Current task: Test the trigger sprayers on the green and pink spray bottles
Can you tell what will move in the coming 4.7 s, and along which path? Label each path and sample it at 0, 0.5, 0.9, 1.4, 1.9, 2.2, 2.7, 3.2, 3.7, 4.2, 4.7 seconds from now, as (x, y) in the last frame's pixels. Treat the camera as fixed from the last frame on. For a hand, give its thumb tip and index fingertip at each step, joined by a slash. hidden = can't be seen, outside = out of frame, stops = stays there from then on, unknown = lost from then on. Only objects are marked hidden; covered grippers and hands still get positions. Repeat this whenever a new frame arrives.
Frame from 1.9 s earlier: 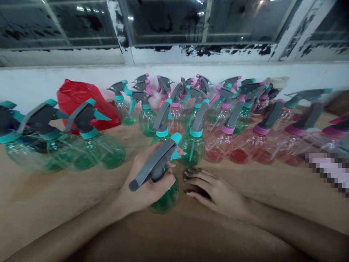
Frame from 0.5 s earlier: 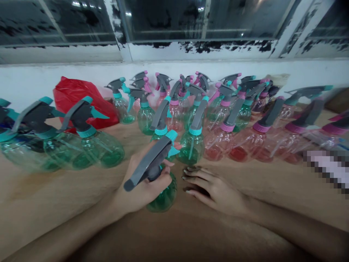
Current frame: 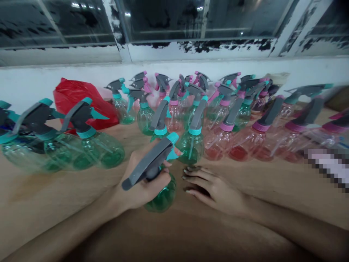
left hand: (167, 169)/(180, 156) (169, 166)/(180, 161) (173, 170)/(183, 160) (173, 171)/(183, 148) unknown
right hand: (192, 194)/(184, 184) (192, 194)/(183, 182) (191, 193)/(184, 182) (183, 190)/(178, 182) stops

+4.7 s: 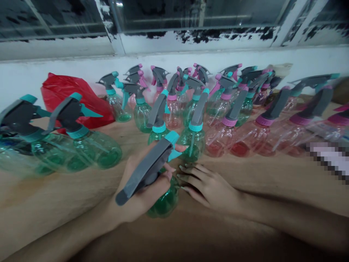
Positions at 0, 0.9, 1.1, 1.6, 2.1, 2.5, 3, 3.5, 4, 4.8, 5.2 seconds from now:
green spray bottle with grey and teal trigger: (154, 178) (151, 177) (152, 176) (152, 176) (152, 176) (152, 176) (153, 177) (157, 179) (131, 178) (122, 152) (127, 142)
green spray bottle with grey and teal trigger: (159, 131) (159, 131) (159, 131) (159, 131) (159, 131) (159, 131) (159, 131) (159, 131) (159, 131) (155, 140) (155, 141)
left hand: (167, 174)/(183, 152) (168, 168)/(177, 159) (169, 170)/(182, 166) (169, 169)/(185, 163) (168, 171)/(183, 162) (166, 172)/(180, 158) (176, 166)/(180, 146) (179, 180)/(167, 145) (134, 186)/(129, 167) (124, 150)/(122, 134) (131, 137)/(127, 134)
right hand: (186, 189)/(179, 179) (186, 189)/(179, 179) (186, 189)/(179, 181) (186, 189)/(179, 180) (186, 189)/(179, 180) (186, 189)/(179, 180) (186, 189)/(180, 181) (186, 189)/(180, 180) (178, 164)/(174, 157) (146, 142)/(165, 128) (150, 143)/(162, 130)

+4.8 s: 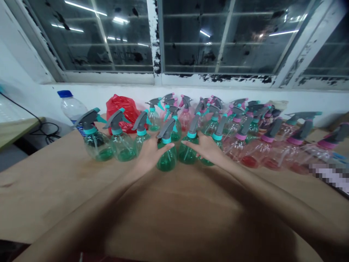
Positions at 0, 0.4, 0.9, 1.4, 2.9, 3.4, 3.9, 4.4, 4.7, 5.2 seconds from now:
green spray bottle with grey and teal trigger: (166, 146) (167, 141) (168, 138) (167, 136) stops
green spray bottle with grey and teal trigger: (190, 140) (191, 141) (191, 145) (197, 165) (197, 153) stops
left hand: (173, 143)/(169, 134) (174, 137)/(169, 135) (173, 138)/(166, 125) (191, 176)/(183, 150) (203, 150)/(212, 140) (203, 150)/(210, 145) (204, 150)/(211, 143) (204, 150)/(210, 142) (203, 150)/(210, 139) (203, 151)/(212, 145)
right hand: (184, 141)/(193, 135) (186, 142)/(192, 136) (184, 148)/(193, 136) (190, 174)/(198, 159) (220, 190)/(210, 180) stops

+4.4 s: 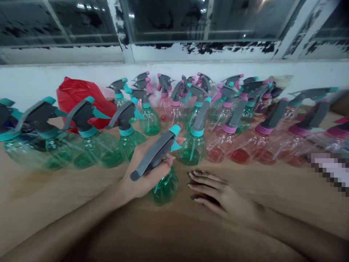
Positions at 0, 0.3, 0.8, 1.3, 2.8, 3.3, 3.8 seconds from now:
left hand: (170, 160)/(181, 146) (169, 160)/(182, 141) (171, 161)/(185, 150) (167, 160)/(175, 158) (175, 160)/(186, 150) (170, 161)/(175, 160) unknown

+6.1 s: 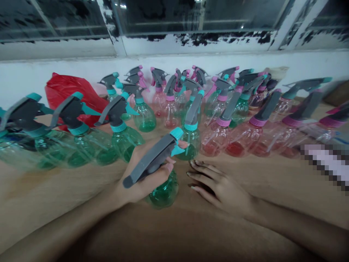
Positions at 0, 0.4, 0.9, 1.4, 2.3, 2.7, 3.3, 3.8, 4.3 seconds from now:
green spray bottle with grey and teal trigger: (156, 170) (157, 169) (156, 170) (156, 170) (161, 173) (153, 175) (156, 142) (155, 134) (155, 130)
left hand: (171, 165)/(183, 159) (171, 165)/(181, 157) (168, 168)/(181, 162) (171, 164)/(184, 159) (176, 159)/(180, 145) (165, 188)/(163, 149) (122, 214)/(132, 199) (133, 200)/(143, 191) (151, 191)/(160, 185)

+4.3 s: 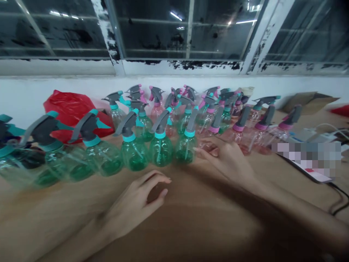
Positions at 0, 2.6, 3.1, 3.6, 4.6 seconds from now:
green spray bottle with grey and teal trigger: (188, 139) (176, 171) (178, 170) (177, 170) hidden
left hand: (163, 190)/(170, 184) (187, 163)/(194, 161) (189, 164)/(200, 149) (188, 165)/(199, 149) unknown
right hand: (199, 149)/(200, 142) (203, 193)/(192, 169) (203, 190)/(193, 169) unknown

